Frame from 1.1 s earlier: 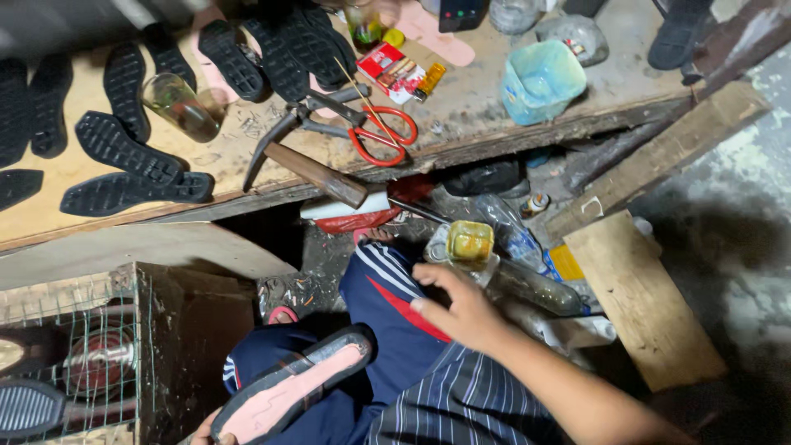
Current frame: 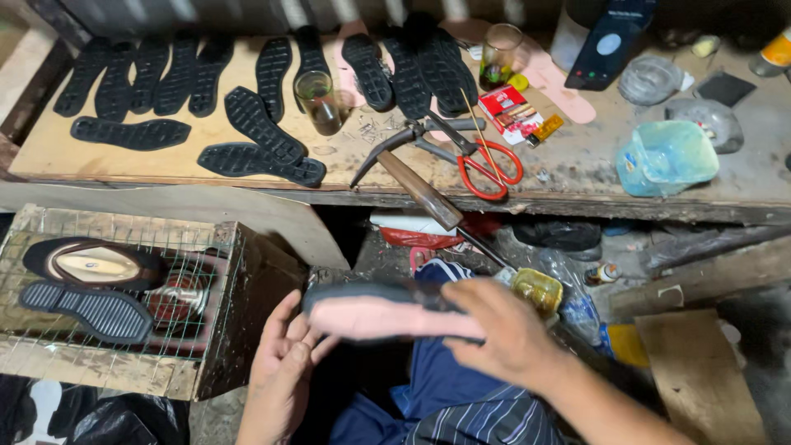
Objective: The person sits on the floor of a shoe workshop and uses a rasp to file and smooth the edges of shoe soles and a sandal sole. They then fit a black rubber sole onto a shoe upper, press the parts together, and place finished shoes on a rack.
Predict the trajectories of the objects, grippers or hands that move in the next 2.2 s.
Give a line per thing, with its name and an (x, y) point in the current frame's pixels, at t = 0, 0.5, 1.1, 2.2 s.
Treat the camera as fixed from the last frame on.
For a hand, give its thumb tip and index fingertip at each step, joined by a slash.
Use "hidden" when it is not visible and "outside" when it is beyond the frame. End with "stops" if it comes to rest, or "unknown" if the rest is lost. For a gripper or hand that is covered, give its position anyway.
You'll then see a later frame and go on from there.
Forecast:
black sandal with pink underside: (398, 313) (478, 133) (486, 135) (491, 139)
left hand: (303, 342)/(298, 302) (304, 360)/(296, 340) (294, 362)/(280, 343) (306, 359)/(294, 340)
right hand: (450, 342)/(449, 285) (499, 170)/(516, 129) (522, 170)/(557, 132) (616, 35)/(687, 4)

